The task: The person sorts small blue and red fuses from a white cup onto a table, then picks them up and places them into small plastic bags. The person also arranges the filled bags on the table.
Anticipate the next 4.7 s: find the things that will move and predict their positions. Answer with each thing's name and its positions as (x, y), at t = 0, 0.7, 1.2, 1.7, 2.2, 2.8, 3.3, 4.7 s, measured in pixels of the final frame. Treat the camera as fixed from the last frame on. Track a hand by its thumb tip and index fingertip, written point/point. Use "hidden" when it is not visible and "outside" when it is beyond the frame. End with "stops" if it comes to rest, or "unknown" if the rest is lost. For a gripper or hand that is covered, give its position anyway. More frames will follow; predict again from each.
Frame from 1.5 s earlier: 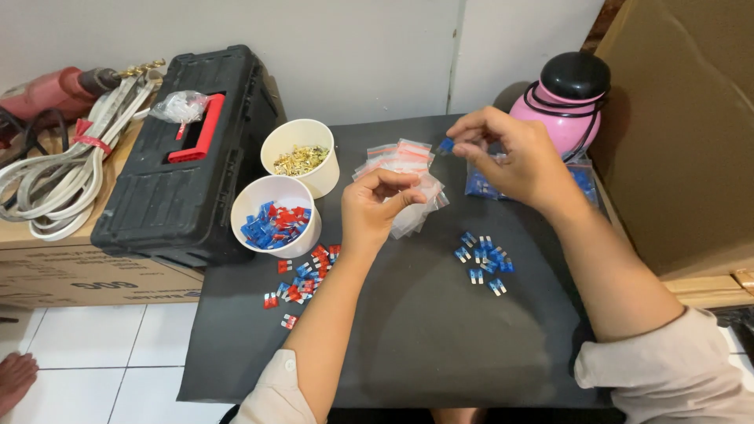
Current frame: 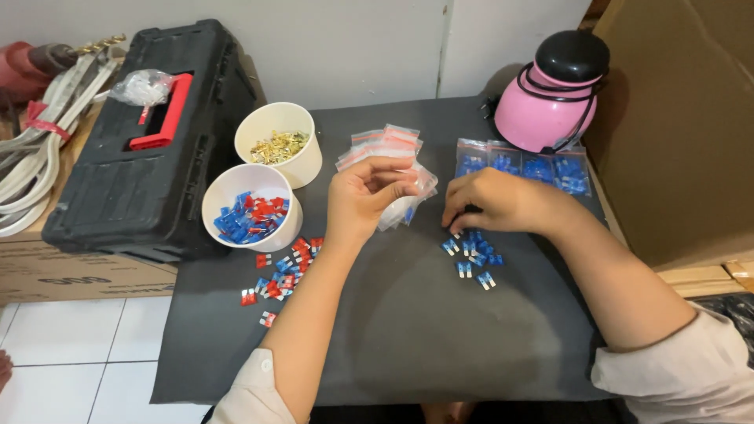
small clear zip bag: (415, 194) (429, 210) (433, 216) (412, 195) (419, 198) (416, 197) (416, 193) (426, 204)
blue blade fuse: (456, 233) (444, 194) (432, 204) hidden hidden hidden hidden hidden
blue blade fuse: (450, 246) (450, 246) (450, 246) (450, 246) (448, 248) (436, 238) (442, 235) hidden
left hand: (420, 186)/(408, 161) (436, 204)/(424, 186) (434, 211)/(426, 195) (404, 179)/(396, 167) (419, 183)/(408, 173) (417, 178)/(404, 171) (416, 178)/(404, 170) (429, 195)/(421, 182)
right hand: (448, 230)/(450, 226) (446, 189)/(450, 188) (441, 192)/(443, 200) (449, 236)/(450, 224) (445, 248)/(447, 241) (439, 238)/(438, 228) (445, 240)/(442, 235) (466, 233)/(466, 230)

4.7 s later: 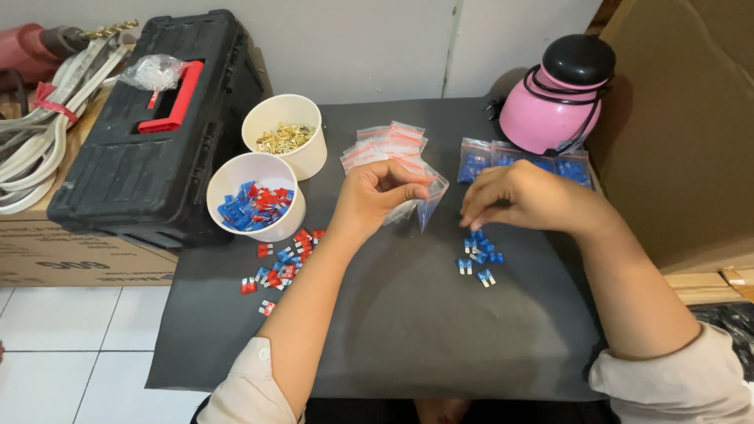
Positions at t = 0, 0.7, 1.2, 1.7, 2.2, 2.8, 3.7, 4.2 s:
blue blade fuse: (470, 245) (462, 238) (438, 188) hidden hidden hidden hidden hidden
blue blade fuse: (477, 234) (477, 234) (477, 234) (477, 234) (477, 235) (456, 185) hidden hidden
left hand: (434, 190)/(426, 177) (433, 188)/(424, 178) (436, 193)/(427, 180) (436, 193)/(426, 179) (436, 192)/(427, 178) (434, 189)/(427, 177) (436, 191)/(426, 179) (423, 172)/(412, 163)
right hand: (469, 229)/(469, 226) (465, 241)/(463, 238) (452, 185)/(445, 191) (460, 192)/(454, 194) (475, 236)/(471, 236) (466, 184)/(466, 176) (456, 178)/(455, 176) (460, 270)/(452, 259)

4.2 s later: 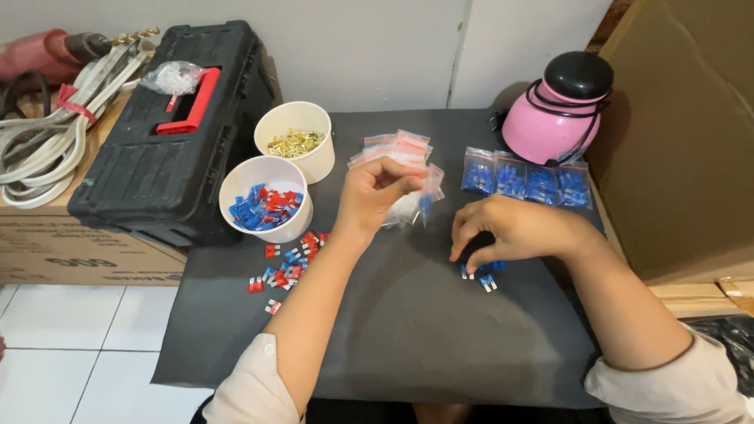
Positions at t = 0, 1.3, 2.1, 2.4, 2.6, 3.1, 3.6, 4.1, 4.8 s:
small clear zip bag: (428, 193) (431, 209) (445, 204) (435, 195) (435, 196) (436, 199) (442, 213) (437, 195) (443, 200)
blue blade fuse: (468, 271) (438, 195) hidden hidden hidden hidden hidden hidden hidden
blue blade fuse: (481, 262) (481, 262) (481, 262) (481, 262) (480, 263) (461, 233) (449, 197) hidden hidden
blue blade fuse: (491, 253) (491, 253) (491, 253) (491, 253) (491, 253) (491, 253) (491, 253) (491, 253) (465, 193)
left hand: (429, 178)/(419, 169) (438, 195)/(431, 177) (443, 199)/(437, 185) (439, 190)/(432, 180) (440, 190)/(431, 181) (440, 192)/(432, 185) (447, 208)/(442, 194) (434, 183)/(431, 180) (443, 196)/(439, 185)
right hand: (463, 274)/(455, 263) (444, 193)/(446, 193) (460, 203)/(459, 190) (474, 261)/(471, 250) (480, 273)/(468, 261) (460, 238)/(459, 228) (465, 193)/(459, 193) (478, 255)/(473, 237) (473, 196)/(473, 192)

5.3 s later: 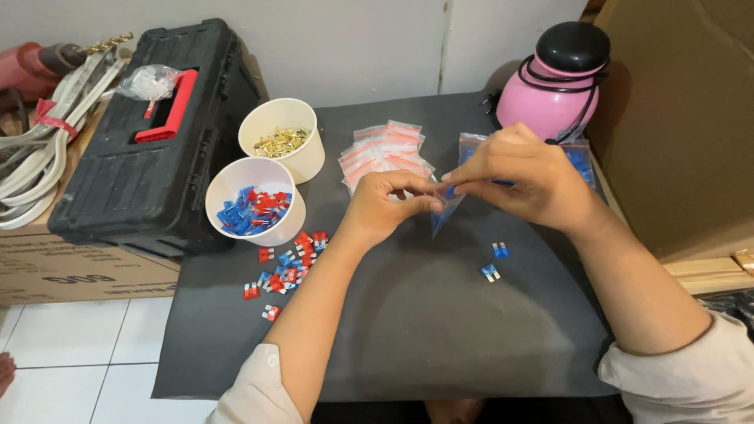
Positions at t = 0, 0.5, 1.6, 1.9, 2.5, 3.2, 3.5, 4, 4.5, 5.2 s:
small clear zip bag: (444, 208) (409, 174) (438, 201) (432, 181) (434, 185) (435, 208) (438, 195) (427, 183) (429, 176) (435, 177)
blue blade fuse: (500, 250) (500, 250) (442, 184) hidden hidden hidden hidden hidden hidden hidden
blue blade fuse: (490, 272) (490, 272) (490, 272) (490, 272) (459, 219) (441, 193) hidden hidden hidden hidden
left hand: (445, 204)/(441, 188) (401, 172)/(397, 165) (441, 197)/(436, 181) (431, 179)/(428, 164) (434, 173)/(437, 159) (441, 195)/(444, 181) (442, 190)/(446, 164) (446, 194)/(433, 183) (442, 196)/(426, 156) (438, 182)/(434, 152)
right hand: (455, 185)/(454, 184) (477, 242)/(468, 224) (452, 179)/(449, 180) (465, 243)/(463, 225) (463, 223)/(460, 218) (446, 192)/(443, 191) (448, 181)/(444, 176) (429, 170)/(439, 153) (437, 157)/(446, 149) (447, 153)/(454, 130)

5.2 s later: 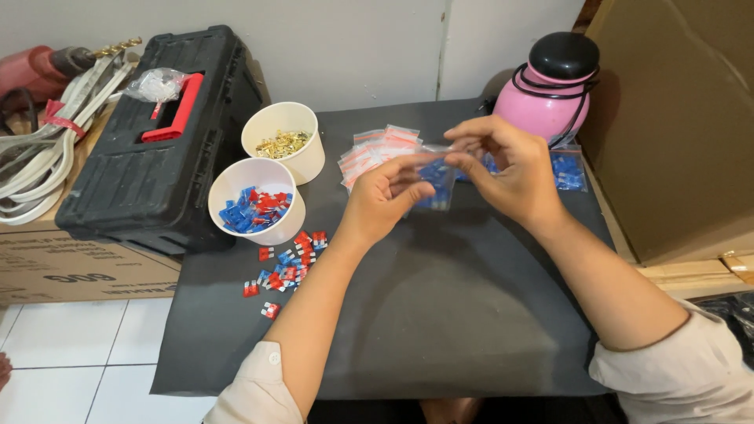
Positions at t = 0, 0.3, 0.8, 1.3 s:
small clear zip bag: (434, 179) (423, 163) (427, 158) (441, 169)
left hand: (436, 184)/(433, 155) (433, 190)/(413, 144) (433, 186)/(415, 180) (442, 195)/(431, 156)
right hand: (445, 156)/(452, 134) (438, 175)/(447, 120) (446, 156)/(446, 125) (462, 146)/(463, 150)

